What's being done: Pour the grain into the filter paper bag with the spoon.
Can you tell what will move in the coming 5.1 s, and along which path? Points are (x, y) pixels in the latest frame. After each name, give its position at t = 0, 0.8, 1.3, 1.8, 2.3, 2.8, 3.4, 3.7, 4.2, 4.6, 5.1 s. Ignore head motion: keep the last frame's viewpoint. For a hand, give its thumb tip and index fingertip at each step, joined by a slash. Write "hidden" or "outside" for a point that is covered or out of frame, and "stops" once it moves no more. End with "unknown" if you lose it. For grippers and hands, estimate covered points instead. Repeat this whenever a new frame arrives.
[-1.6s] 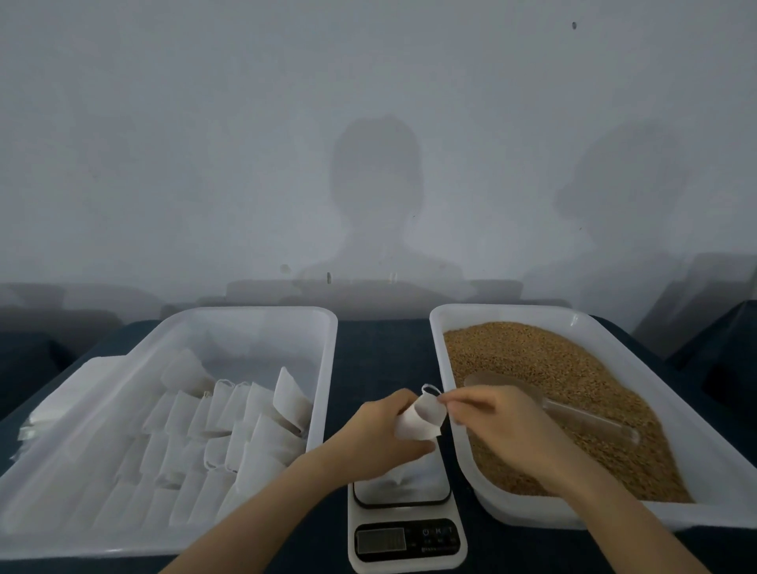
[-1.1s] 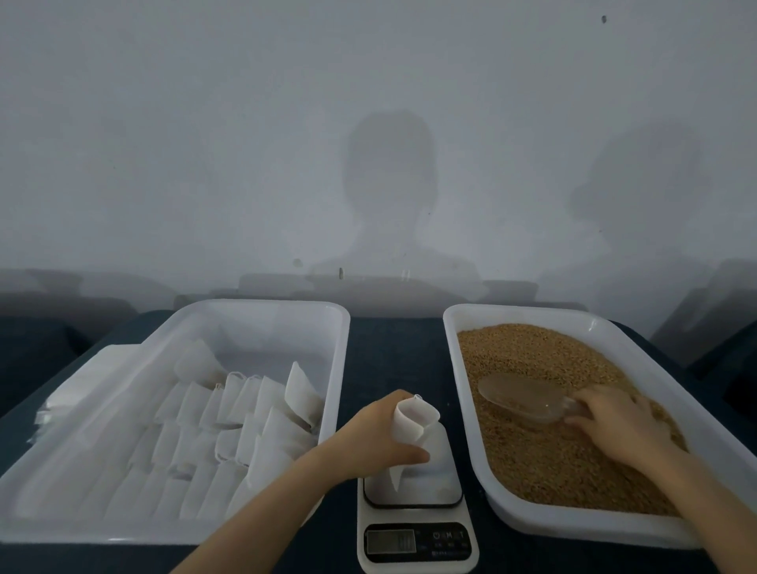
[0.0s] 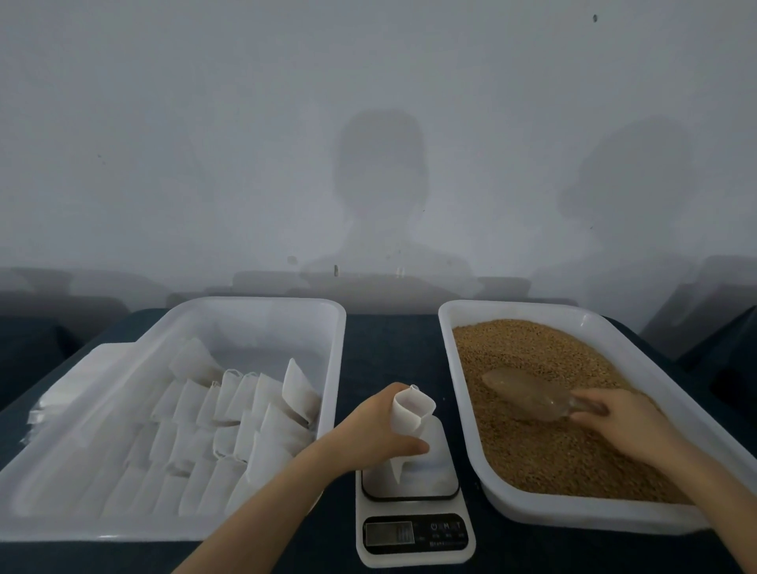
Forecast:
clear plastic scoop: (556, 402) (509, 399) (490, 399) (463, 371) (454, 343) (615, 416) (565, 441) (577, 440) (601, 439) (601, 435) (510, 384)
left hand: (428, 443)/(421, 394) (438, 449)/(431, 402) (445, 440)/(435, 407) (450, 430)/(433, 398) (439, 431)/(426, 399) (439, 431)/(423, 393) (438, 429)/(422, 393) (438, 430)/(421, 392) (438, 430)/(422, 392) (439, 433)/(423, 394) (440, 436)/(429, 400)
right hand: (569, 421)/(555, 398) (534, 409)/(511, 388) (502, 399)/(488, 387) (479, 340)/(481, 354) (477, 316)/(458, 319) (662, 445)/(639, 411) (585, 457)/(572, 426) (599, 455)/(583, 426) (630, 464)/(608, 427) (621, 454)/(607, 420) (530, 388)/(517, 361)

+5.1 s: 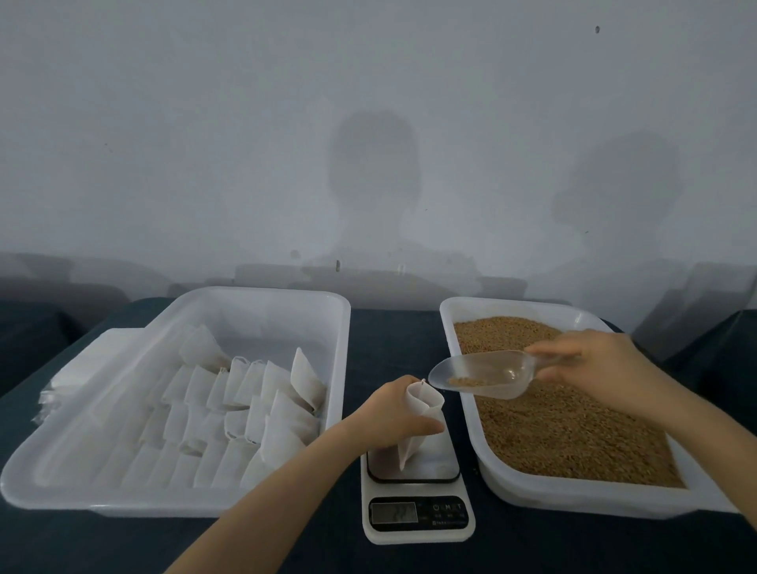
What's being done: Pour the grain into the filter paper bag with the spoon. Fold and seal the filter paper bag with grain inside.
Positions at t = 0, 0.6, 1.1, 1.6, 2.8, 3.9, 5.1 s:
clear plastic scoop: (515, 370) (486, 360) (462, 357) (488, 321) (536, 395) stops
white filter paper bag: (419, 417) (415, 419) (412, 416) (415, 417) (421, 426) (425, 421) (424, 432)
left hand: (444, 422)/(432, 389) (444, 417)/(432, 387) (442, 419)/(428, 386) (438, 422)/(428, 389) (439, 431)/(431, 394) (407, 406)/(388, 402) (400, 408)/(396, 404)
right hand: (531, 377)/(520, 351) (494, 348)/(477, 333) (501, 343)/(469, 338) (532, 311)/(504, 298) (439, 413)/(437, 413) (438, 405)/(443, 392) (438, 402)/(435, 401)

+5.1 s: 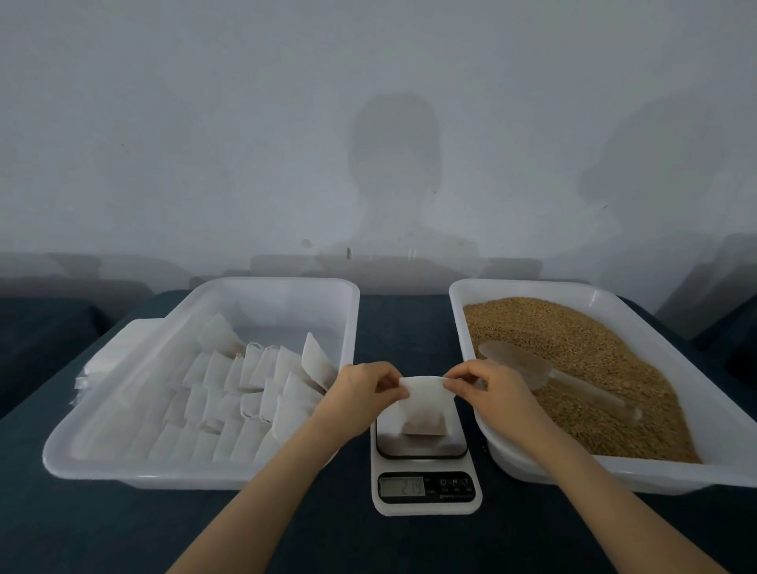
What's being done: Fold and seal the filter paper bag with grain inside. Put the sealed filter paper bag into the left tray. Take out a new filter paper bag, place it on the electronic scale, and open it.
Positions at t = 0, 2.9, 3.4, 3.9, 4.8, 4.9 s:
white filter paper bag: (423, 407) (289, 391) stops
stack of white filter bags: (121, 347) (130, 335) (144, 242) (373, 279) (410, 328) (412, 326)
clear plastic wrapper: (96, 373) (102, 373) (160, 259) (395, 295) (409, 327) (409, 326)
left hand: (407, 388)/(403, 384) (128, 333)/(115, 351) (146, 254)/(152, 281) (367, 297)/(371, 314) (398, 319)/(402, 321) (401, 319)/(405, 328)
right hand: (443, 381)/(440, 380) (483, 385)/(465, 373) (447, 362)/(435, 347) (410, 309)/(407, 306) (413, 328)/(419, 334) (419, 326)/(425, 335)

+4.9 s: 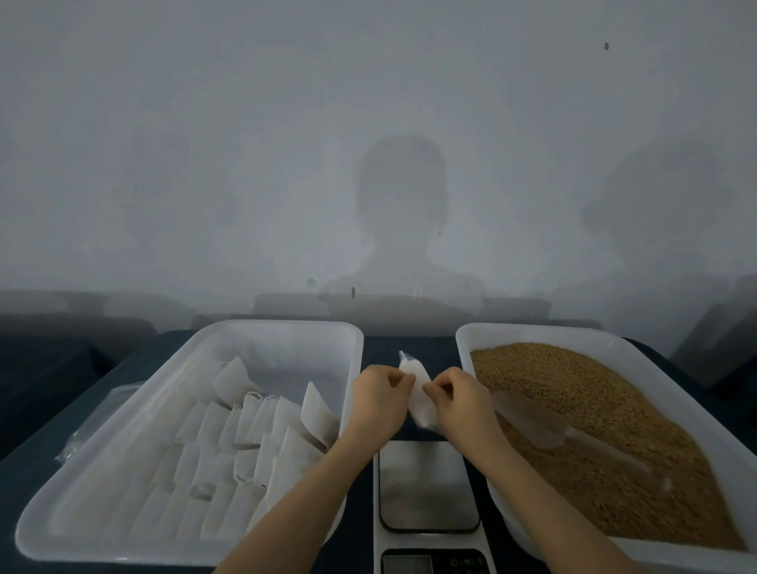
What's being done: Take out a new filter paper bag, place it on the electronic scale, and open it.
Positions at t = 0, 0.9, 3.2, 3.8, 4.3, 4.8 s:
stack of white filter bags: (419, 394) (412, 372) (405, 378) (407, 408) (414, 408) (414, 408)
clear plastic wrapper: (415, 383) (409, 369) outside stops
right hand: (426, 380)/(431, 390) (417, 373)/(419, 364) (418, 365)/(427, 370) (427, 391)/(439, 397) (578, 368)/(561, 358) (637, 432)/(618, 414)

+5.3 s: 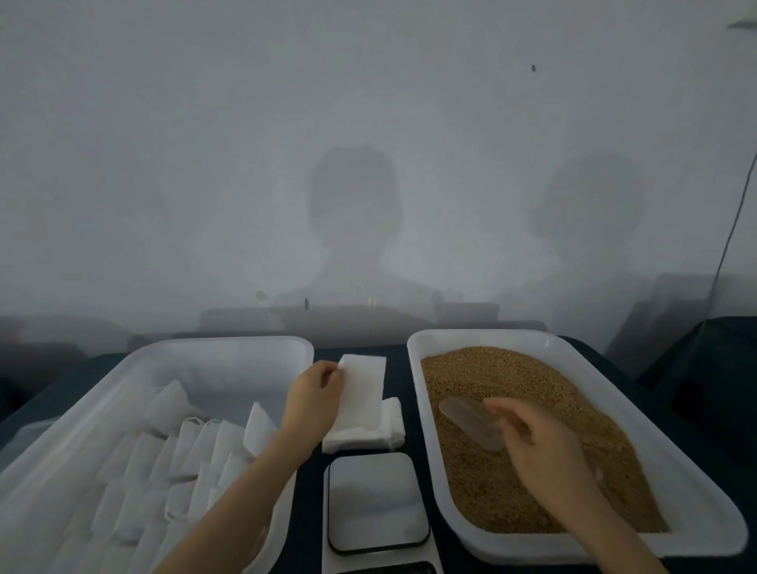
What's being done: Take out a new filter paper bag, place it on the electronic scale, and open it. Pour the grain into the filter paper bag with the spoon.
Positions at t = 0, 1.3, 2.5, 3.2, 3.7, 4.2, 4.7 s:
clear plastic scoop: (491, 431) (491, 431) (504, 430) (588, 432) (522, 453) (539, 450) (505, 434)
white filter paper bag: (360, 392) (371, 481) (368, 444) (362, 451) (362, 459) (365, 460) (366, 465)
left hand: (331, 369)/(343, 378) (353, 475)/(360, 488) (400, 455)/(379, 406) (393, 458)/(380, 419) (393, 465)/(378, 426) (394, 464)/(380, 424) (397, 479)/(384, 429)
right hand: (489, 420)/(473, 398) (382, 461)/(391, 470) (498, 434)/(503, 429) (590, 429)/(565, 409) (531, 449)/(516, 430) (553, 462)/(533, 443) (522, 446)/(499, 426)

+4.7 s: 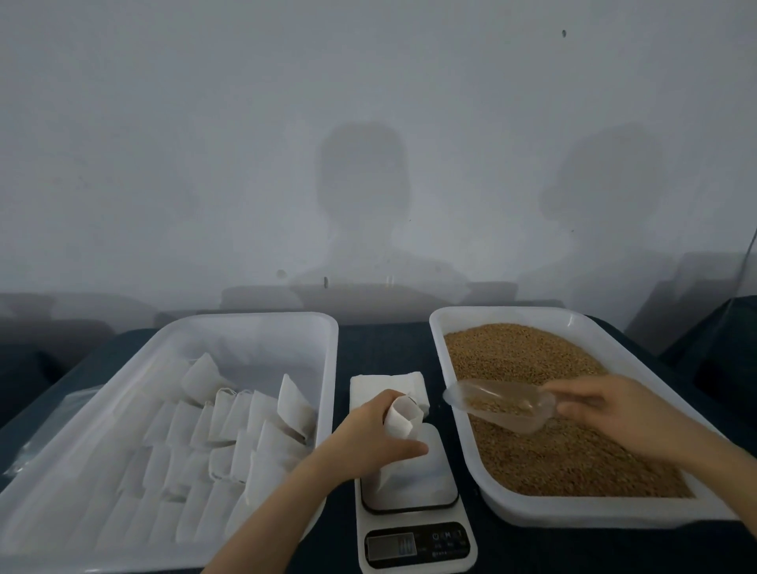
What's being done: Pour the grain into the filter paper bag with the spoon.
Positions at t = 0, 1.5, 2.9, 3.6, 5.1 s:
clear plastic scoop: (535, 405) (429, 378) (576, 437) (591, 427) (458, 372)
white filter paper bag: (397, 432) (409, 436) stops
right hand: (553, 415)/(531, 396) (444, 335)/(451, 352) (592, 436)/(574, 416) (607, 433)/(589, 413) (467, 345)/(456, 356)

